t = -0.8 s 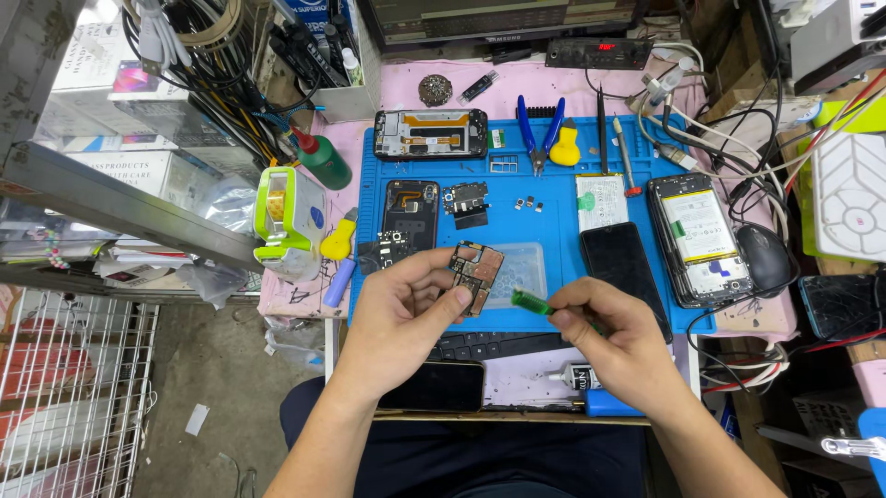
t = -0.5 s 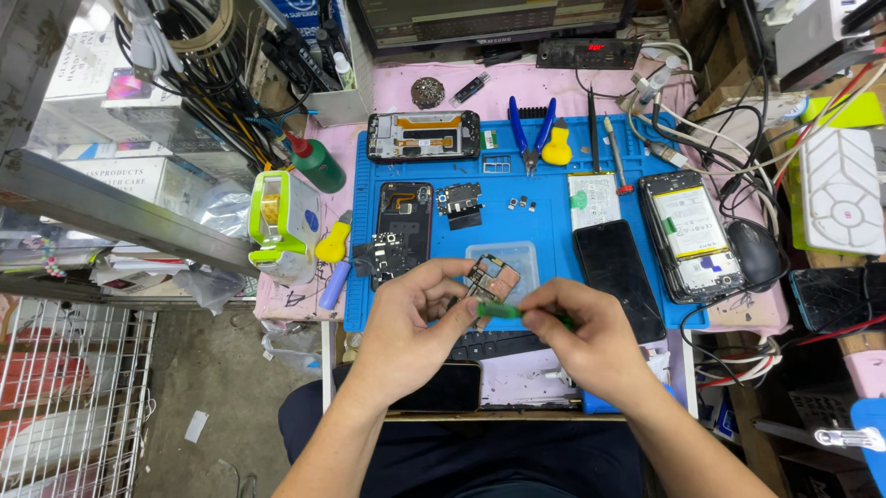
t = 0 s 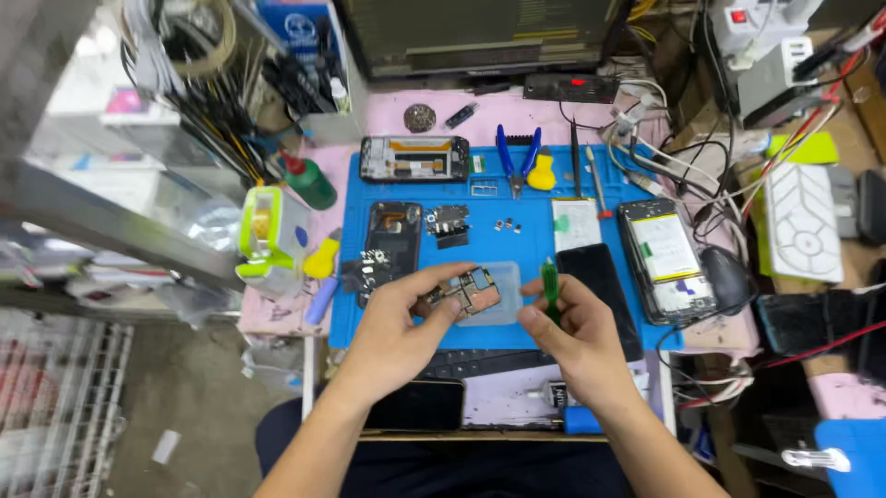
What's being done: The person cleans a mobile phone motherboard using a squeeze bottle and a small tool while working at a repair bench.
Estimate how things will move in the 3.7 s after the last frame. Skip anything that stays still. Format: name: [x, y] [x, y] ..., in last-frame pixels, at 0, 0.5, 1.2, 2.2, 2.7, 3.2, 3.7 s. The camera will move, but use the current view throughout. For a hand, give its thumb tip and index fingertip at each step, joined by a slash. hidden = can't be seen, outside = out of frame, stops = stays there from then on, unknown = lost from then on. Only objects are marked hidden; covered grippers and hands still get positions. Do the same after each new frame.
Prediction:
phone motherboard: [468, 292] [479, 303] [575, 207] [550, 248] [512, 298] [500, 310] [527, 308]
small green brush: [551, 290] [526, 312] [649, 202] [581, 269] [542, 315] [568, 323] [595, 286]
green squeeze bottle with red nozzle: [309, 183] [309, 183] [299, 197] [331, 228] [442, 306] [449, 327] [436, 333]
left hand: [455, 310]/[461, 271] [469, 311]/[473, 280] [325, 209]/[272, 183] [345, 237]/[321, 194] [488, 302]/[474, 262] [484, 308]/[468, 294] [418, 354]/[426, 283]
right hand: [516, 313]/[514, 292] [506, 335]/[497, 276] [616, 228]/[584, 205] [590, 264]/[568, 296] [549, 312]/[519, 338] [529, 338]/[529, 318] [557, 307]/[552, 296]

